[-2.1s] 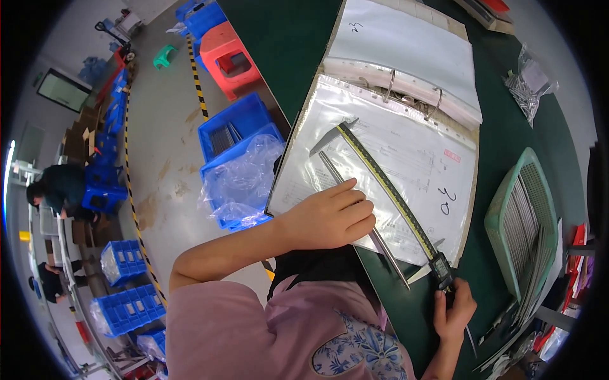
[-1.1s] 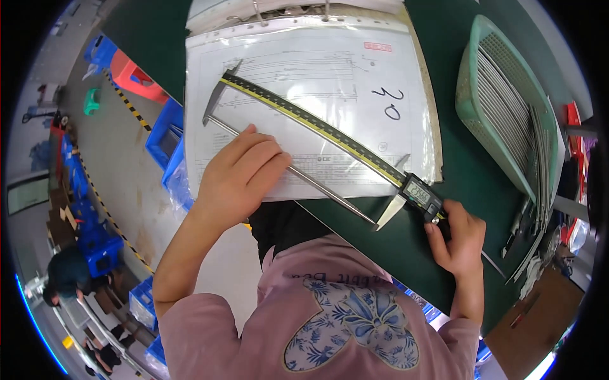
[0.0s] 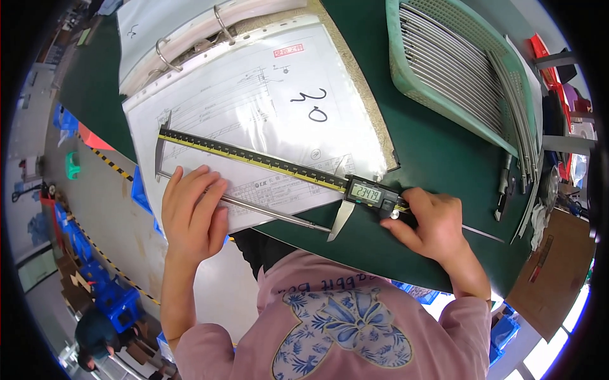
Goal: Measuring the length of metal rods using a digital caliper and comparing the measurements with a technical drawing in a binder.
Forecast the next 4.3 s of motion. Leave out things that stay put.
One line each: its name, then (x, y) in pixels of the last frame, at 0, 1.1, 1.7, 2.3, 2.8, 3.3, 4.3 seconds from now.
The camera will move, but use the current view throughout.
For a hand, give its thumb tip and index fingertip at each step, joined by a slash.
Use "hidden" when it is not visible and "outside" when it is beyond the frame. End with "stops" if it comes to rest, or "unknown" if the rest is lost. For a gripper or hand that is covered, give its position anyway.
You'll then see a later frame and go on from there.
long digital caliper: (271, 164) (275, 170) (295, 178) (296, 170) (284, 173) (287, 171) (294, 132)
thin steel rod: (240, 203) (234, 204) (520, 145) (512, 130) (512, 130) (512, 130) hidden
thin steel rod: hidden hidden hidden hidden hidden (453, 92) (261, 197)
left hand: (217, 207)/(221, 183) (270, 226)/(282, 218) (513, 182)/(529, 194) (463, 86)/(468, 81) (443, 112)/(440, 97) (450, 96)/(449, 88) (259, 205)/(259, 195)
right hand: (383, 223)/(411, 208) (371, 224)/(395, 210) (352, 215)/(365, 200) (353, 217)/(374, 203) (356, 220)/(377, 208) (360, 219)/(384, 208) (408, 195)/(415, 177)

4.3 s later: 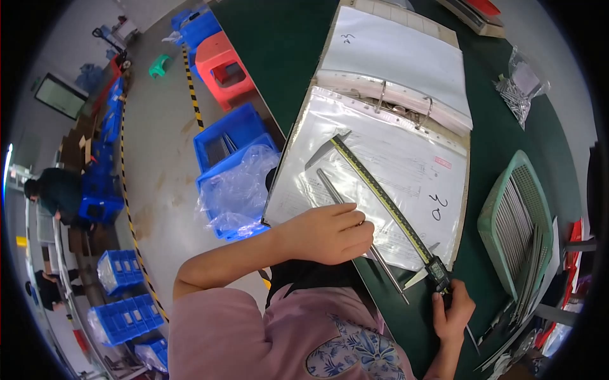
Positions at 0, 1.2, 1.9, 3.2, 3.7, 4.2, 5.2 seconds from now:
long digital caliper: (392, 208) (382, 208) (377, 213) (367, 217) (371, 224) (376, 226) (381, 244)
thin steel rod: (364, 237) (353, 226) (350, 227) (344, 227) (350, 229) (345, 243) (345, 254)
left hand: (356, 240)/(364, 234) (340, 229)/(352, 224) (334, 223)/(350, 216) (325, 206)/(324, 197) (339, 233)/(356, 223) (341, 250)/(352, 241) (344, 261)/(352, 254)
right hand: (436, 295)/(447, 286) (432, 297)/(445, 287) (423, 302)/(439, 297) (416, 306)/(435, 298) (421, 305)/(438, 301) (428, 312)/(443, 304) (434, 319)/(445, 316)

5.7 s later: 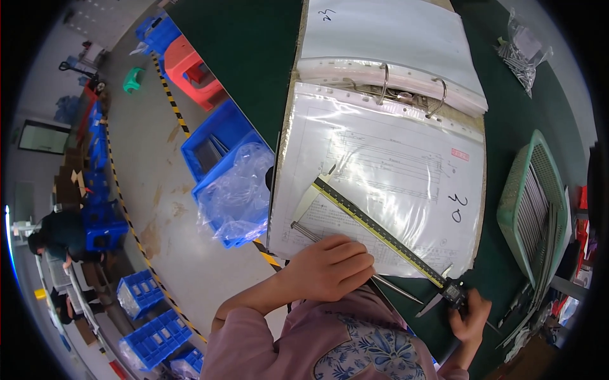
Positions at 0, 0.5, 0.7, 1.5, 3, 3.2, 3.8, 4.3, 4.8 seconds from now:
long digital caliper: (392, 241) (392, 237) (396, 229) (395, 226) (387, 216) (385, 217) (385, 221) stops
left hand: (358, 275)/(368, 267) (359, 274)/(369, 266) (360, 276)/(369, 268) (363, 281)/(378, 275) (367, 275)/(375, 274) (363, 273)/(371, 271) (357, 270)/(369, 271) (356, 269)/(367, 269) (356, 268)/(366, 267)
right hand: (453, 309)/(465, 306) (455, 309)/(464, 303) (455, 306)/(463, 300) (447, 308)/(461, 295) (457, 302)/(470, 285) (457, 300)/(470, 285) (451, 298)/(465, 287) stops

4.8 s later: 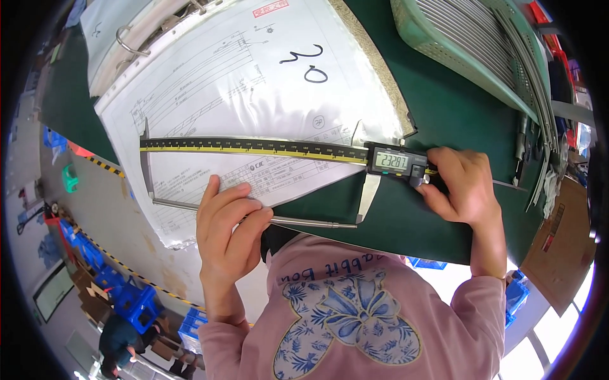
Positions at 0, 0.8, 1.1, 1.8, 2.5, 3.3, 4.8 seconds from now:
long digital caliper: (276, 147) (276, 151) (276, 152) (279, 148) (282, 144) (282, 144) (266, 157)
left hand: (265, 216)/(268, 211) (261, 217)/(266, 208) (260, 219)/(264, 202) (280, 218)/(281, 199) (284, 218)/(283, 197) (283, 217)/(283, 195) (258, 223)/(259, 204)
right hand: (417, 186)/(432, 162) (408, 195)/(432, 166) (410, 199)/(433, 168) (417, 195)/(435, 170) (421, 189)/(436, 165) (421, 189)/(436, 165) (407, 193)/(425, 167)

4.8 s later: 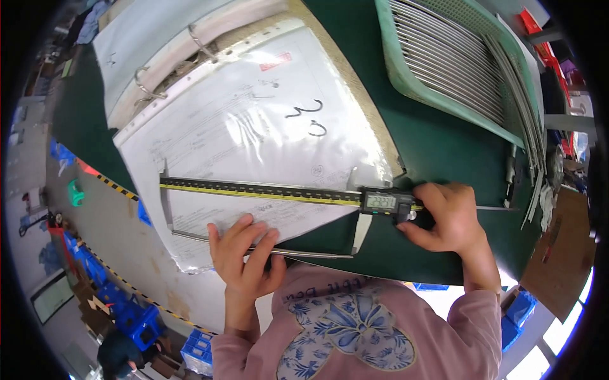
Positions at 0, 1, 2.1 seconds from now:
long digital caliper: (281, 193) (290, 185) (290, 183)
thin steel rod: (260, 249) hidden (272, 244)

